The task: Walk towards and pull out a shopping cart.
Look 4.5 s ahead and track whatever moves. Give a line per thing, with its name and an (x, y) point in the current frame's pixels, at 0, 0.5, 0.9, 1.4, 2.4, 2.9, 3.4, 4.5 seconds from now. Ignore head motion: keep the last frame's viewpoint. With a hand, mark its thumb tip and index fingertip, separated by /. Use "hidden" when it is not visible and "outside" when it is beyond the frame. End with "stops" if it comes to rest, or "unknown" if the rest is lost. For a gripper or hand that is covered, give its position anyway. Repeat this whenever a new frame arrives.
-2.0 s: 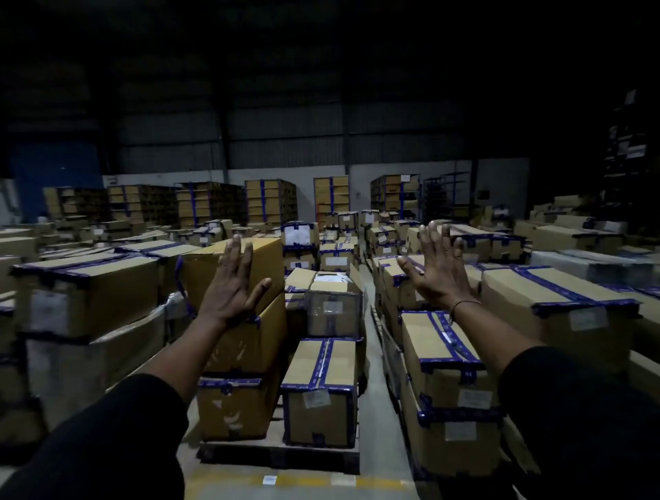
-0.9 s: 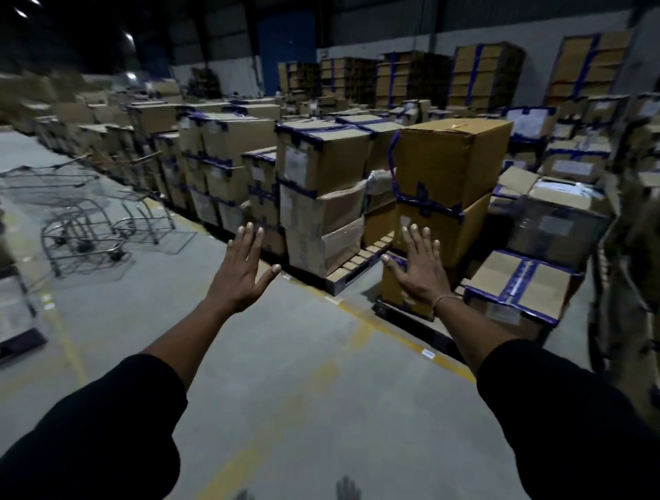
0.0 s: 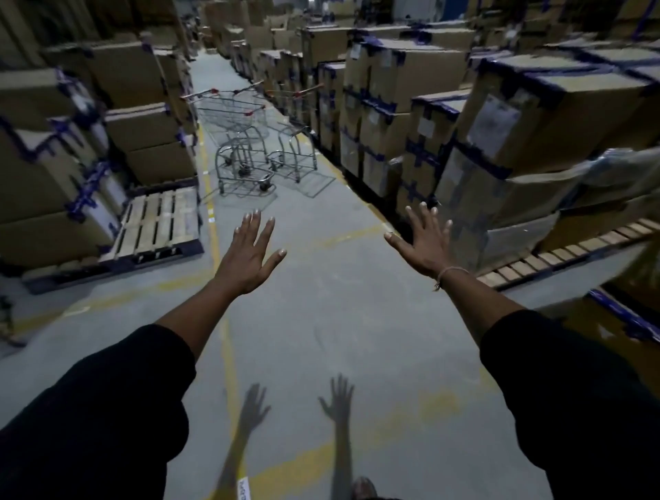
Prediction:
left hand: (281, 252)/(270, 220) (265, 200)/(253, 180) (248, 175)/(240, 160) (252, 149)/(246, 139) (236, 116)/(231, 110) (221, 109)/(216, 104) (209, 102)/(204, 96) (192, 98)/(190, 93)
right hand: (389, 233)/(408, 208) (342, 178)/(353, 163) (303, 160)/(316, 152) (293, 138)/(304, 135) (262, 110)/(270, 108) (242, 103)/(248, 101) (224, 95)/(228, 94) (194, 93)/(200, 91)

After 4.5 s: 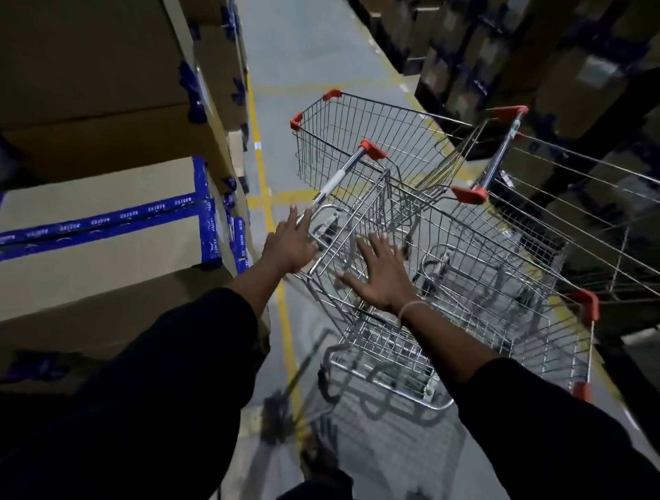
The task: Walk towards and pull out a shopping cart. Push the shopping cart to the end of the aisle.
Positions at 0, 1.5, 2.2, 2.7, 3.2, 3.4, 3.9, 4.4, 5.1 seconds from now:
wire shopping cart with white handle label: (438, 283) (450, 310) (453, 321) (487, 344) (548, 405) (585, 439) outside outside outside
left hand: (315, 245)/(307, 209) (300, 318)/(333, 285) (327, 322)/(330, 320) (388, 376)/(388, 368) (460, 435)/(454, 423) (508, 463)/(504, 447) outside outside outside
right hand: (342, 269)/(360, 234) (318, 352)/(327, 324) (333, 354)/(349, 377) (393, 419)/(406, 445) (465, 474)/outside outside outside outside outside

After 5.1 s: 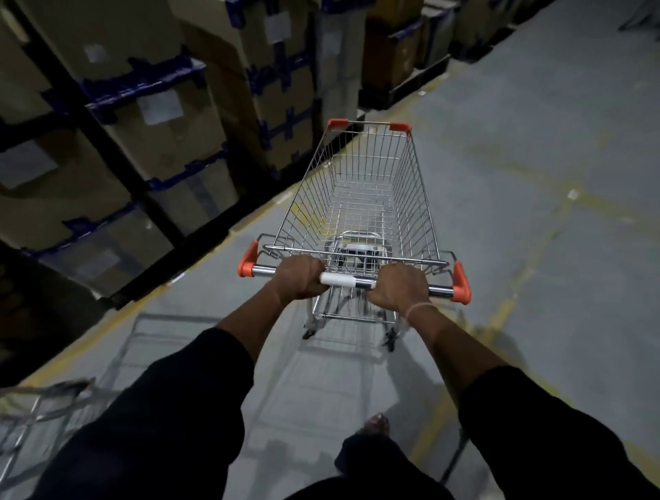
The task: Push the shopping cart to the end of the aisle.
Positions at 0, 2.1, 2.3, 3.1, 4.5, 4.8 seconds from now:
wire shopping cart with white handle label: (361, 211) (505, 30) (511, 29) outside outside outside
right hand: (369, 290)/(386, 286) (485, 66)/(506, 81) (500, 71)/(512, 73) (539, 32)/(546, 34) outside outside

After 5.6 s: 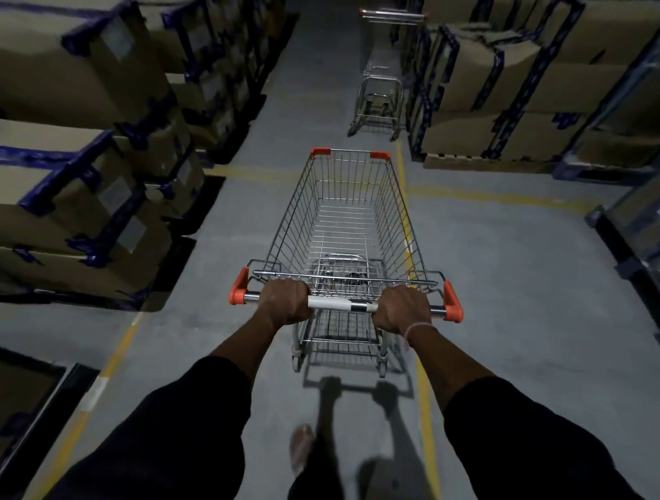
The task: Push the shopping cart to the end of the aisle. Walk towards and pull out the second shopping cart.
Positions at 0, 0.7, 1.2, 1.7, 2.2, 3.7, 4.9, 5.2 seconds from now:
wire shopping cart with white handle label: (344, 232) (326, 125) (314, 95) (308, 80) (291, 69) (289, 57) (307, 55) (319, 51)
left hand: (300, 316)/(291, 305) (307, 183)/(297, 177) (306, 147)/(297, 146) (318, 128)/(306, 129) (306, 113)/(295, 114) (312, 93)/(303, 95) (330, 91)/(322, 91) (335, 80)/(317, 80)
right hand: (377, 312)/(387, 306) (353, 181)/(361, 178) (346, 139)/(351, 138) (348, 113)/(347, 113) (330, 93)/(332, 92) (321, 75)/(320, 71) (338, 79)/(331, 76) (341, 71)/(319, 74)

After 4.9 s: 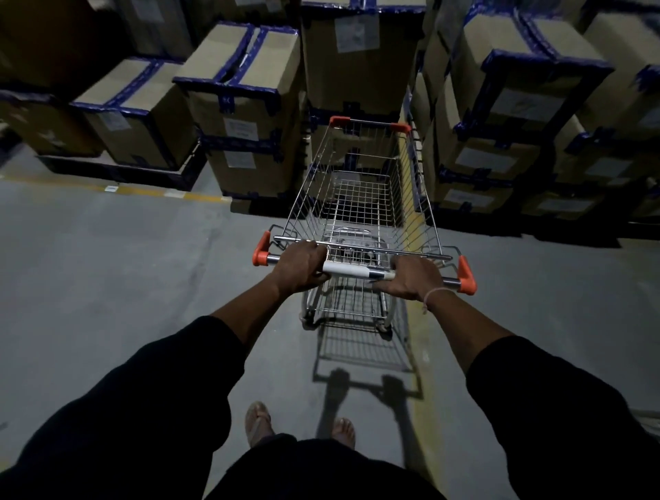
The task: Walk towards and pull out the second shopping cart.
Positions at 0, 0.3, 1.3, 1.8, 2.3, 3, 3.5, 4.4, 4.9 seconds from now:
wire shopping cart with white handle label: (359, 206) (350, 217) hidden hidden hidden hidden hidden hidden hidden
left hand: (328, 272)/(319, 258) (289, 263)/(277, 231) outside outside outside outside outside outside outside
right hand: (367, 285)/(395, 275) (291, 265)/(315, 235) outside outside outside outside outside outside outside

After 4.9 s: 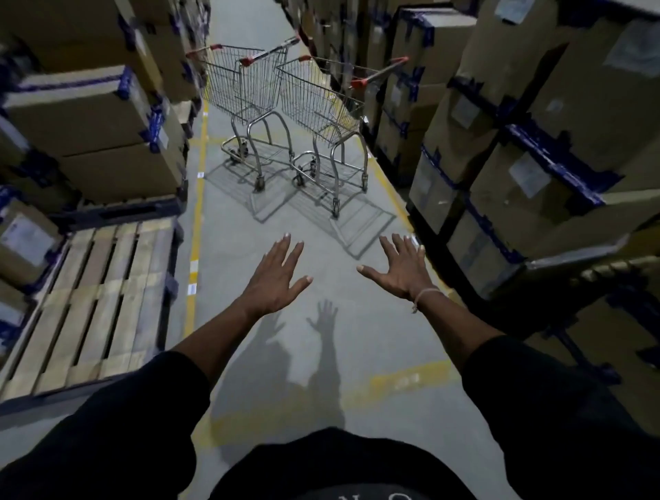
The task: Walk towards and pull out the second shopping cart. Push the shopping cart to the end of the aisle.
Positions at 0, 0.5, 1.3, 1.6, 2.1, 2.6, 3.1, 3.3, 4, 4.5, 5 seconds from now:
wire shopping cart with plain chrome handle: (330, 119) (330, 119) (330, 119) (330, 119) (348, 62) (340, 62) (335, 62) (329, 63) (315, 77) (319, 94) (324, 112)
left hand: (309, 277)/(298, 242) (311, 171)/(305, 152) (353, 87)/(350, 76) (376, 68)/(371, 55) (379, 74)/(371, 78) (360, 84)/(349, 90) (340, 90)/(334, 92) (328, 94)/(322, 95) (300, 110)/(294, 109) (298, 128)/(292, 129) (292, 146)/(290, 147)
right hand: (361, 267)/(383, 236) (346, 165)/(364, 152) (369, 90)/(385, 80) (382, 76)/(389, 56) (385, 76)/(377, 67) (365, 86)/(372, 84) (353, 91)/(359, 88) (344, 94)/(351, 92) (320, 112)/(328, 109) (321, 134)/(327, 134) (314, 155)/(319, 156)

